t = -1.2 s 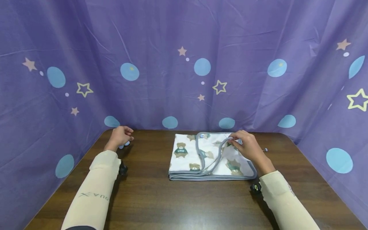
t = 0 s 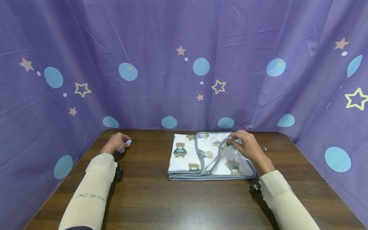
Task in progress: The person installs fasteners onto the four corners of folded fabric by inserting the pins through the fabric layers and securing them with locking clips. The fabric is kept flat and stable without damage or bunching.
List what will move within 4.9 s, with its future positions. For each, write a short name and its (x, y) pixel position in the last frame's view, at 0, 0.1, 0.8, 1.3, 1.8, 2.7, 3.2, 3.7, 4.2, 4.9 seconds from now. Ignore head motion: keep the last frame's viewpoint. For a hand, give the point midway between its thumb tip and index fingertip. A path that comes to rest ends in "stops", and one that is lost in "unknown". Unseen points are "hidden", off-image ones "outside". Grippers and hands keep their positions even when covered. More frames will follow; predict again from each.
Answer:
round light blue locking clip: (129, 142) (129, 141) (144, 129) (168, 128) (190, 130) (220, 133) (222, 133) (223, 135) stops
left hand: (125, 143) (126, 141) (142, 128) (165, 128) (188, 129) (217, 132) (219, 133) stops

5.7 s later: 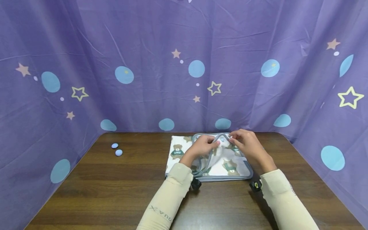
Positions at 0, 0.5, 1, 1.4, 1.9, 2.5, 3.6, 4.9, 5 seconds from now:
left hand: (212, 145) (201, 136) (191, 139) (191, 141) (193, 137) (227, 163) (220, 162) (210, 132) (211, 132)
right hand: (225, 138) (240, 135) (253, 142) (257, 147) (258, 152) (252, 152) (245, 147) (216, 138) (215, 138)

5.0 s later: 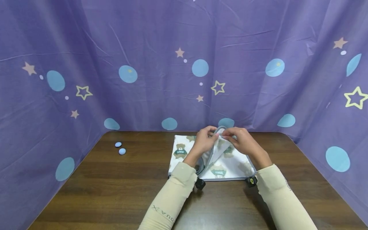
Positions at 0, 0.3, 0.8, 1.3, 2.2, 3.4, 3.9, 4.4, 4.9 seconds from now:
left hand: (214, 131) (215, 131) (217, 133) (218, 133) (213, 136) (158, 131) (139, 135) (118, 137) (114, 145)

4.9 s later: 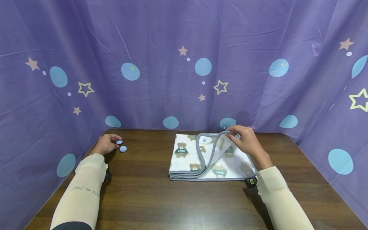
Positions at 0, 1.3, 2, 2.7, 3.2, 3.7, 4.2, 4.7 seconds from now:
round light blue locking clip: (119, 142) (158, 126) (191, 130) (215, 130) (220, 129) (220, 129) (221, 131) (222, 133)
left hand: (116, 143) (155, 125) (188, 128) (211, 129) (216, 128) (217, 128) (217, 130) (218, 131)

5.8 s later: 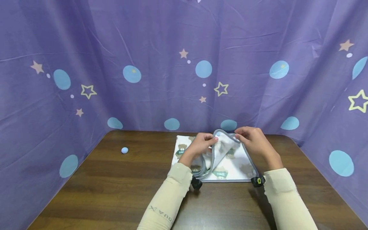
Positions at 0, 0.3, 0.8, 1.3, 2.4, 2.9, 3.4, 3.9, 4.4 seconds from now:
folded white bear-print cloth with grey trim: (214, 160) (215, 159) (215, 159) (214, 159) (214, 159) (213, 158) (213, 158) (213, 156) (209, 154)
round light blue locking clip: (218, 134) (212, 133) hidden hidden (204, 137) stops
left hand: (214, 140) (207, 139) (201, 140) (198, 142) (199, 138) (224, 159) (230, 179) (227, 177) (223, 163)
right hand: (231, 135) (236, 136) (249, 143) (255, 146) (260, 152) (260, 152) (260, 152) (259, 153) (256, 148)

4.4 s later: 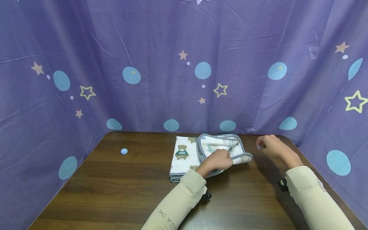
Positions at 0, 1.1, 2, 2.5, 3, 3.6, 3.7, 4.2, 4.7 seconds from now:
small blue-headed pin: (259, 148) (232, 139) hidden hidden hidden hidden hidden hidden hidden
left hand: (223, 163) (220, 139) (221, 140) (221, 140) (221, 141) (209, 139) (203, 138) (171, 138) (145, 139)
right hand: (255, 148) (229, 141) (225, 139) (226, 136) (225, 135) (227, 138) stops

